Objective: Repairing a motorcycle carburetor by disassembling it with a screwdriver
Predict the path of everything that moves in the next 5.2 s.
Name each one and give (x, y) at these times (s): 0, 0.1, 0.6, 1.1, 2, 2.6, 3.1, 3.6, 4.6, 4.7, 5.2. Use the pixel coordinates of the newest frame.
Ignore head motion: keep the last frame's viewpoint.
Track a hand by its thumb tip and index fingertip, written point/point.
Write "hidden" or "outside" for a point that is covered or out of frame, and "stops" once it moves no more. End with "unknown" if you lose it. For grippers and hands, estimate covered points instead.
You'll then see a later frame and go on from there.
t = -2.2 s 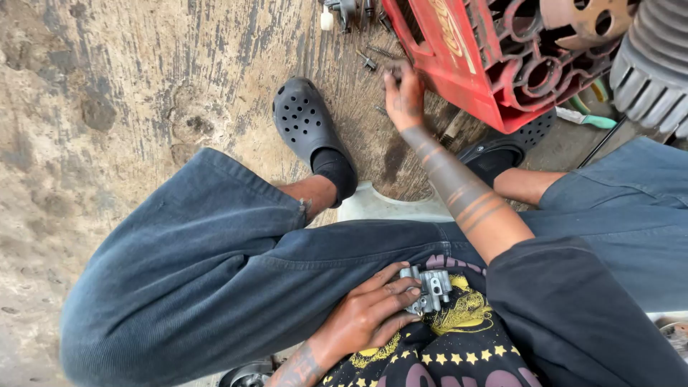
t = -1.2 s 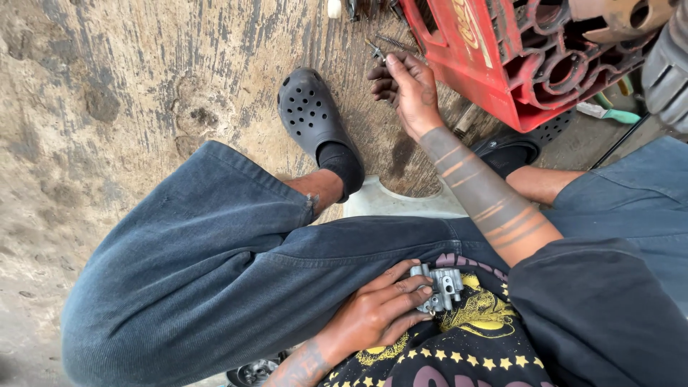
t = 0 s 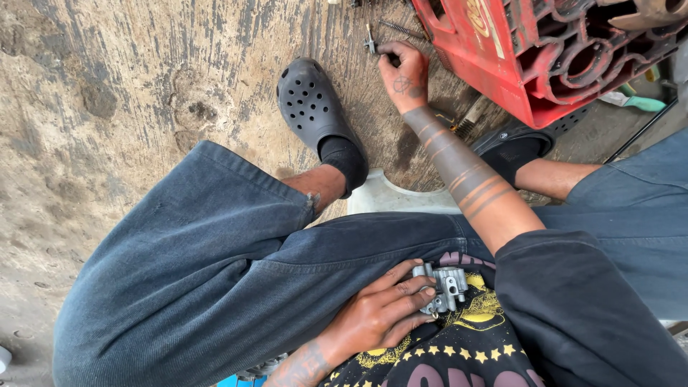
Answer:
gray metal carburetor body: (441, 288) (440, 288) (439, 288) (441, 288) (440, 288) (443, 292) (456, 309) (473, 320) hidden hidden outside
small metal screw: hidden hidden hidden (375, 47) (372, 52) (364, 112) hidden hidden outside outside hidden
left hand: (429, 320)/(432, 294) (428, 320)/(432, 294) (427, 320)/(431, 293) (429, 321)/(432, 293) (426, 320)/(431, 293) (433, 322)/(435, 295) (442, 338)/(443, 314) (458, 347)/(459, 329) unknown
right hand: (384, 56)/(376, 50) (385, 58)/(376, 52) (370, 56)/(374, 39) (388, 62)/(393, 55) (374, 53)/(376, 48) (371, 113)/(372, 106) (551, 123)/(554, 117) (570, 75)/(563, 70) outside outside unknown

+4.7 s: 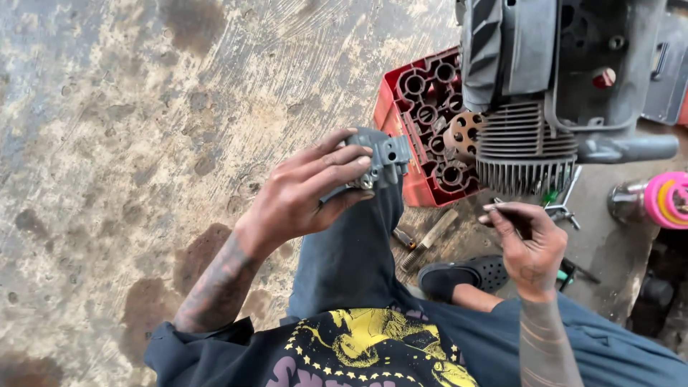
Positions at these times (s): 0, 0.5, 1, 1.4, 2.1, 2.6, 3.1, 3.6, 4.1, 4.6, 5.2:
gray metal carburetor body: (375, 158) (370, 156) (350, 152) (352, 154) (351, 153) (351, 153) (363, 154) (370, 155) (367, 152) (373, 156) (378, 157)
small metal screw: (497, 202) (415, 125) (378, 117) (370, 111) (372, 115) (368, 115) (369, 151) (363, 170) (359, 161) (366, 164) hidden
left hand: (369, 194)/(367, 164) (354, 189)/(359, 166) (350, 189)/(349, 162) (345, 195)/(347, 169) (349, 190)/(341, 165) (350, 192)/(339, 170) (358, 193)/(346, 169) (367, 195)/(374, 177) (369, 195)/(364, 172) (376, 196)/(371, 171) (379, 198)/(373, 169)
right hand: (490, 215)/(498, 209) (420, 134)/(438, 127) (383, 124)/(399, 122) (376, 120)/(391, 119) (379, 126)/(395, 122) (377, 124)/(392, 121) (376, 165)/(388, 156) (386, 181)/(374, 180) (384, 175)/(368, 169) (383, 180)/(374, 165) (387, 179)/(378, 167)

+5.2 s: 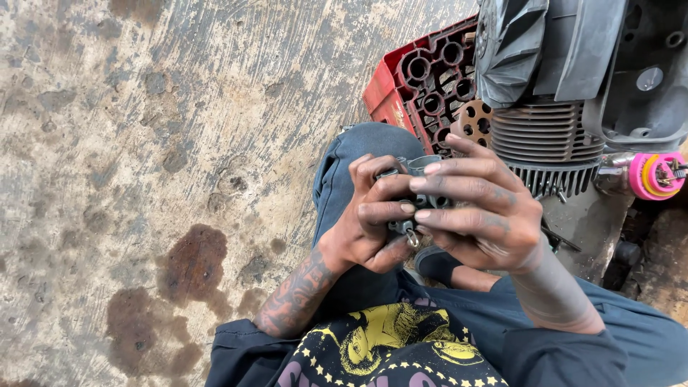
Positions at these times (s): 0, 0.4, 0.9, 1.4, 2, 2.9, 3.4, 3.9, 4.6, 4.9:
gray metal carburetor body: (415, 198) (418, 199) (415, 200) (405, 201) (396, 198) (411, 194) (424, 199) (393, 198) (372, 199) (448, 188)
left hand: (413, 240)/(408, 211) (411, 240)/(408, 213) (409, 240)/(408, 210) (416, 228)/(404, 189) (412, 231)/(396, 188) (422, 231)/(410, 188) (424, 223)/(414, 189) (388, 194)/(338, 180) (335, 204)/(305, 181) (447, 222)/(416, 195)
right hand: (432, 232)/(419, 215) (427, 230)/(424, 211) (424, 227)/(420, 213) (423, 215)/(411, 202) (420, 210)/(408, 198) (432, 202)/(420, 191) (436, 207)/(424, 190) (426, 203)/(419, 186) (414, 217)/(407, 183) (476, 253)/(479, 248)

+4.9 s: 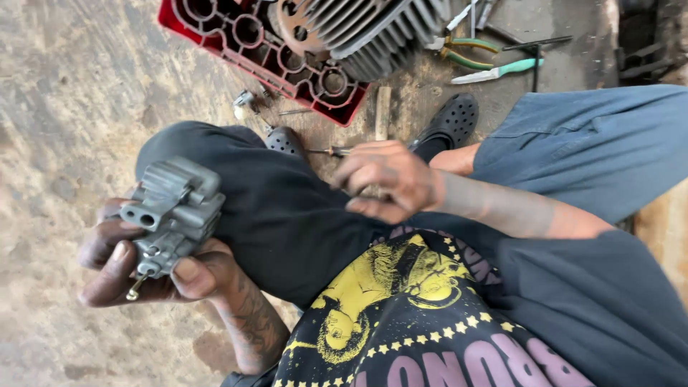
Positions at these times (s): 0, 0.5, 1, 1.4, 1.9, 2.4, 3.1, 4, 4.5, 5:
gray metal carburetor body: (172, 215) (180, 209) (147, 223) (140, 234) (133, 237) (129, 241) (130, 241) (144, 232) (132, 241) (135, 239)
gray and yellow screwdriver: (338, 152) (338, 149) (363, 171) (333, 137) (87, 154) outside outside outside outside outside
left hand: (175, 268)/(128, 260) (183, 255)/(138, 247) (188, 253)/(127, 247) (177, 253)/(118, 255) (171, 255)/(116, 256) (169, 252)/(107, 261) (169, 254)/(109, 259) (182, 240)/(128, 249) (172, 249)/(113, 257) (177, 243)/(115, 253)
right hand: (345, 200)/(347, 189) (352, 161)/(346, 141) (378, 187)/(365, 151) (369, 178)/(331, 47) unknown

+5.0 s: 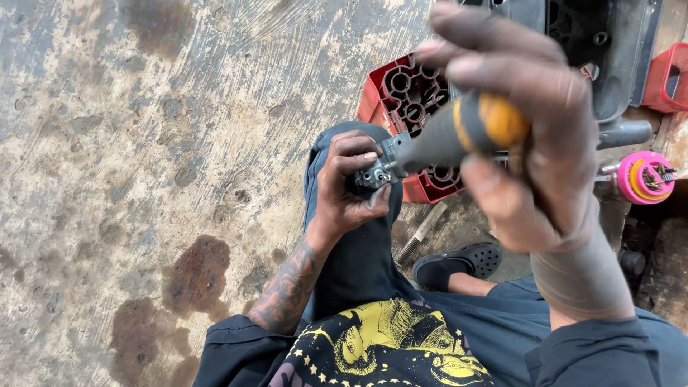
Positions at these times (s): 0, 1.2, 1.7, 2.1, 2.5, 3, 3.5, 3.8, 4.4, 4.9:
gray and yellow screwdriver: (457, 133) (461, 141) (469, 149) (470, 148) (460, 152) (473, 136) (464, 144) (461, 143) (461, 136) (458, 148)
right hand: (475, 162)/(473, 75) (426, 170)/(483, 72) (438, 186)/(486, 83) (445, 193)/(485, 74) (472, 188)/(452, 83) (439, 161)/(472, 55) (441, 200)/(457, 92) (409, 185)/(464, 82) (452, 163)/(452, 72) (443, 171)/(459, 96)

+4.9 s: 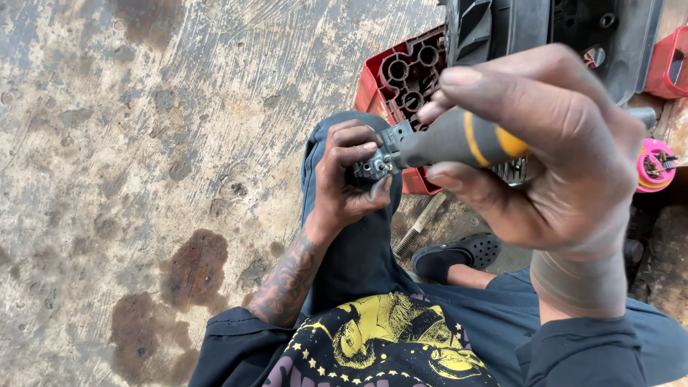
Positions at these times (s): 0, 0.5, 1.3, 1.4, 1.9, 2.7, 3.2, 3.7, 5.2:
gray metal carburetor body: (382, 154) (380, 154) (382, 155) (381, 156) (379, 156) (376, 158) (378, 157) (380, 154) (366, 184)
gray and yellow screwdriver: (457, 140) (452, 144) (449, 151) (445, 143) (437, 152) (448, 133) (453, 137) (462, 127) (424, 202)
left hand: (391, 176)/(371, 153) (391, 179)/(370, 153) (390, 178)/(371, 154) (391, 179)/(373, 154) (389, 177)/(370, 153) (387, 173)/(368, 153) (386, 172)/(368, 153) (390, 181)/(377, 150) (362, 224)/(354, 186)
right hand: (441, 165)/(458, 82) (414, 175)/(460, 83) (409, 178)/(439, 94) (398, 176)/(438, 81) (403, 173)/(429, 102) (416, 164)/(441, 83) (431, 160)/(459, 94) (439, 150)/(493, 75) (388, 203)/(393, 168)

